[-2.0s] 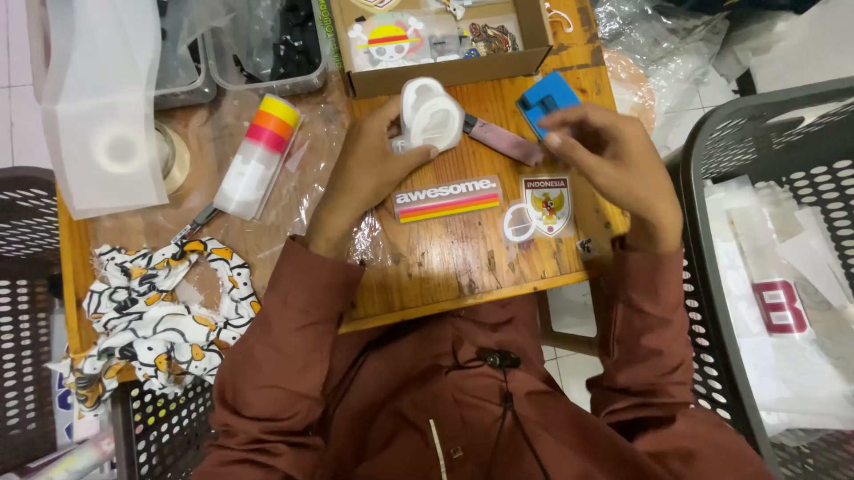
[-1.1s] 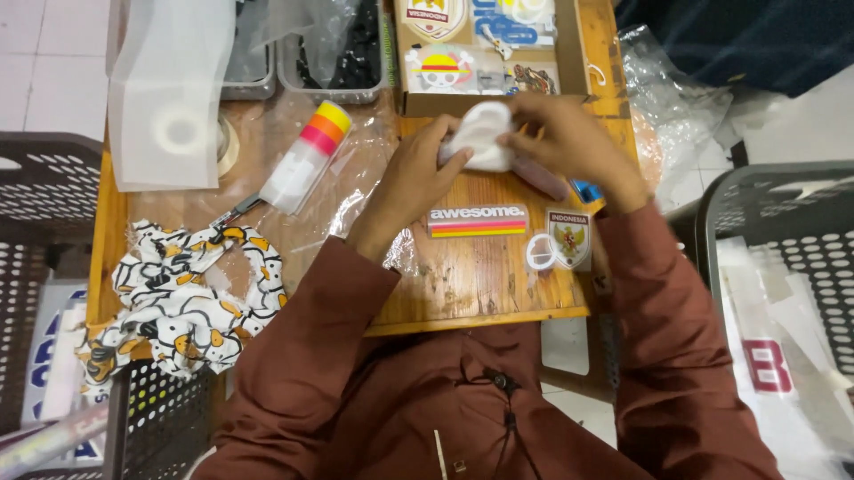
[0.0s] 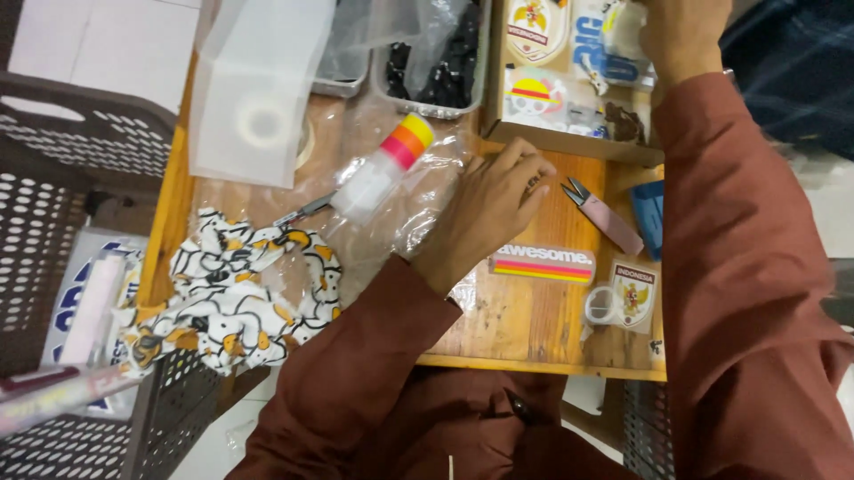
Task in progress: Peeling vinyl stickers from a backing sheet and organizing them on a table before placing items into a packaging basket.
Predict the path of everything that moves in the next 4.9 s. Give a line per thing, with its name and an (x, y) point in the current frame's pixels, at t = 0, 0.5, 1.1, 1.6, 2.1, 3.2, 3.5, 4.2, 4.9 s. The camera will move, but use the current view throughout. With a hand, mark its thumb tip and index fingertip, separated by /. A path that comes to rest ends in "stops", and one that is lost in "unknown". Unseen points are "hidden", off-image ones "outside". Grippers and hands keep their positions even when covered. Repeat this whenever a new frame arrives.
rolled striped vinyl decal: (383, 167) (383, 167) (405, 152) (533, 142) (543, 154) (515, 119) (514, 112) stops
pink thread snips: (604, 217) (604, 217) (604, 217) (575, 187) hidden (601, 193) (601, 193) (773, 151) (730, 181)
Indonesia crest sticker: (632, 295) (632, 295) (632, 295) (632, 295) (632, 295) (628, 282) (615, 268) stops
small round white sticker: (600, 305) (600, 305) (600, 305) (600, 305) (600, 305) (603, 287) (600, 274) stops
left hand: (546, 190)/(549, 176) (524, 149)/(522, 128) (428, 188)/(403, 144) (523, 165)/(544, 122) (535, 192)/(542, 125) (526, 143)/(511, 99) (517, 143)/(505, 96) (503, 143)/(506, 92) (521, 141)/(508, 96)
right hand: (658, 17)/(657, 10) outside (599, 190)/(611, 196) (586, 207)/(588, 184) (587, 158)/(596, 125) (598, 307)/(614, 271) (610, 263)/(614, 240) (740, 179)/(765, 168) (716, 201)/(719, 208)

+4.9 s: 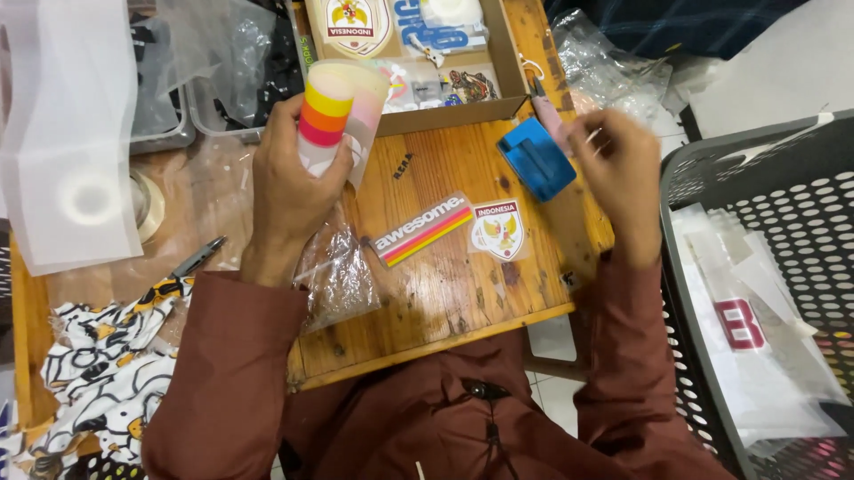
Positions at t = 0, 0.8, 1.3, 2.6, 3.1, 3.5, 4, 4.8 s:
rolled striped vinyl decal: (339, 117) (344, 121) (339, 113) (388, 158) (385, 155) (384, 142) (385, 138) (384, 127)
Indonesia crest sticker: (499, 229) (500, 233) (488, 192) hidden (417, 186) stops
small round white sticker: (486, 235) (490, 237) (473, 191) hidden hidden hidden hidden hidden
left hand: (350, 142)/(316, 104) (349, 143)/(317, 109) (347, 140)/(308, 103) (391, 191)/(383, 130) (382, 186)/(370, 112) (374, 181)/(365, 121) (375, 179)/(357, 126) (370, 160)/(350, 114)
right hand: (555, 138)/(560, 143) (488, 250)/(493, 209) (478, 213)/(480, 170) (430, 126)/(430, 134) (409, 167)/(408, 147) (404, 152)/(409, 135) (411, 154)/(409, 132) (428, 135)/(432, 124)

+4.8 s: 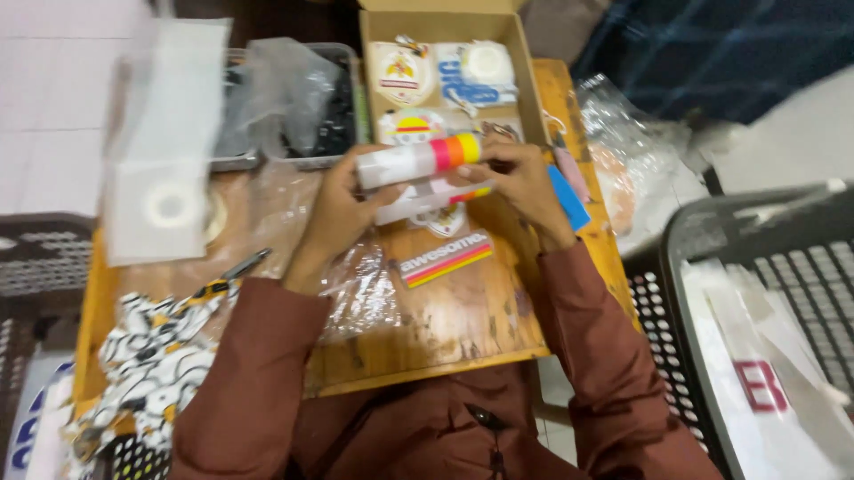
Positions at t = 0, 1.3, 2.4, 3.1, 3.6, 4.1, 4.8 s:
rolled striped vinyl decal: (419, 164) (416, 167) (421, 148) (425, 153) (427, 145) (438, 144) (425, 147)
left hand: (404, 191)/(392, 152) (407, 187)/(383, 144) (390, 175)/(364, 141) (388, 185)/(390, 153) (389, 186)/(389, 144) (394, 183)/(389, 150) (380, 158)/(384, 172)
right hand: (456, 173)/(461, 164) (457, 167)/(458, 157) (452, 164)/(460, 154) (449, 172)/(456, 161) (475, 146)/(467, 143) (480, 150)/(468, 145) (461, 153)/(462, 153)

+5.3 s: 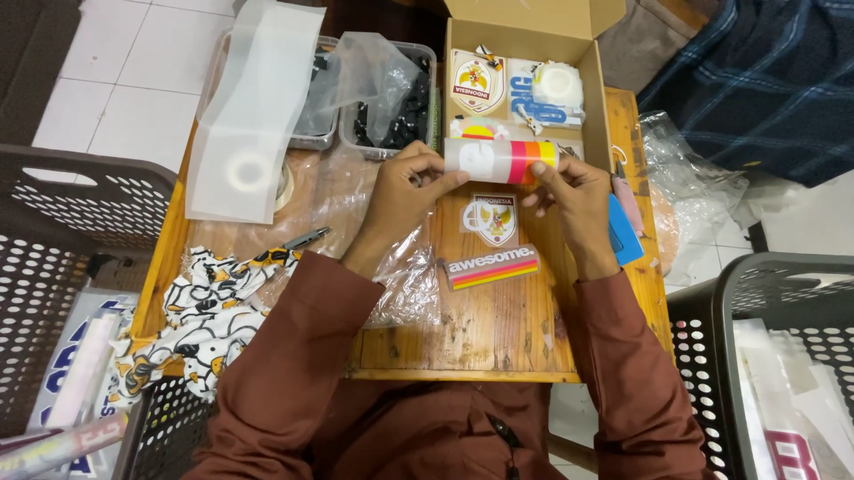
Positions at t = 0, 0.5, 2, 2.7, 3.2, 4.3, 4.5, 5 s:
rolled striped vinyl decal: (500, 161) (495, 162) (500, 171) (487, 165) (489, 168) (481, 169) (480, 174) (479, 176)
left hand: (465, 176)/(455, 173) (459, 162)/(450, 176) (481, 208)/(473, 193) (466, 188)/(472, 164) (468, 193)/(467, 143) (474, 192)/(465, 152) (472, 190)/(458, 169) (475, 207)/(468, 153)
right hand: (534, 162)/(536, 175) (525, 174)/(528, 173) (549, 161)/(538, 191) (509, 193)/(516, 163) (513, 186)/(519, 163) (517, 183)/(527, 162) (519, 184)/(524, 167) (513, 186)/(527, 159)

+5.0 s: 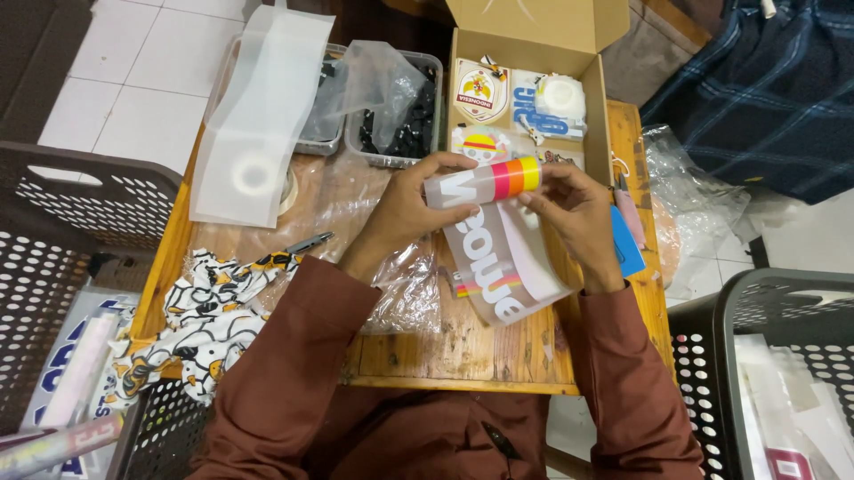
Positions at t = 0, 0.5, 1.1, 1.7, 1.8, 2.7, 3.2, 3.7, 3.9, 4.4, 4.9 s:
left hand: (479, 215)/(473, 163) (474, 211)/(471, 166) (476, 208)/(481, 169) (469, 201)/(459, 160) (472, 202)/(464, 164) (474, 213)/(479, 174) (477, 205)/(474, 166) (472, 201)/(465, 159) (474, 213)/(462, 153) (465, 195)/(467, 163) (468, 198)/(460, 154)
right hand: (517, 196)/(531, 170) (524, 190)/(528, 179) (525, 188)/(537, 164) (519, 188)/(524, 146) (519, 189)/(523, 154) (507, 202)/(517, 171) (511, 192)/(519, 153) (517, 193)/(525, 152) (520, 196)/(528, 146) (530, 179)/(523, 152) (523, 185)/(531, 155)

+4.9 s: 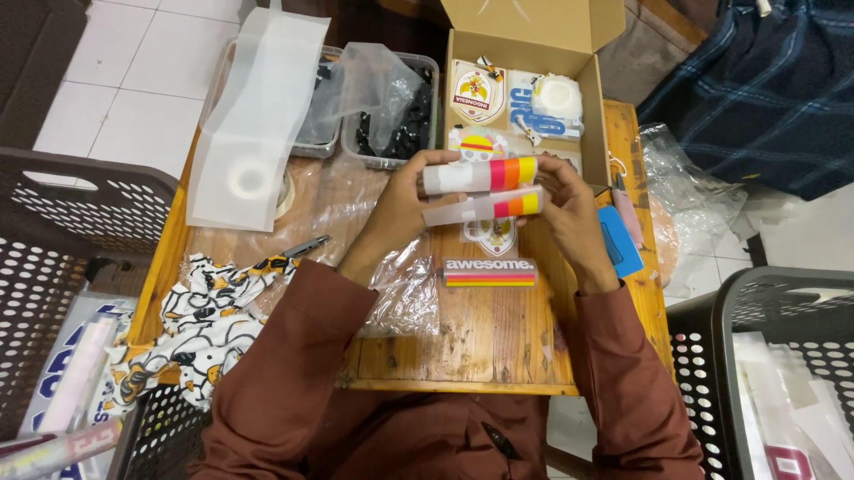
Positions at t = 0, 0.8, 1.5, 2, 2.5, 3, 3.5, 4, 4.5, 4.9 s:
rolled striped vinyl decal: (480, 177) (489, 181) (486, 186) (486, 197) (475, 193) (500, 171) stops
left hand: (465, 200)/(456, 156) (469, 200)/(471, 173) (481, 218)/(487, 177) (472, 219)/(478, 181) (453, 177)/(464, 169) (469, 184)/(463, 180) (466, 177)/(463, 180) (463, 175)/(455, 186) (458, 168)/(458, 177) (458, 170)/(456, 185)
right hand: (520, 185)/(527, 156) (532, 179)/(537, 148) (492, 212)/(542, 136) (504, 199)/(519, 185) (502, 218)/(509, 194) (527, 183)/(534, 182) (531, 177)/(528, 186) (535, 178)/(536, 191) (531, 178)/(533, 181) (533, 181)/(539, 178)

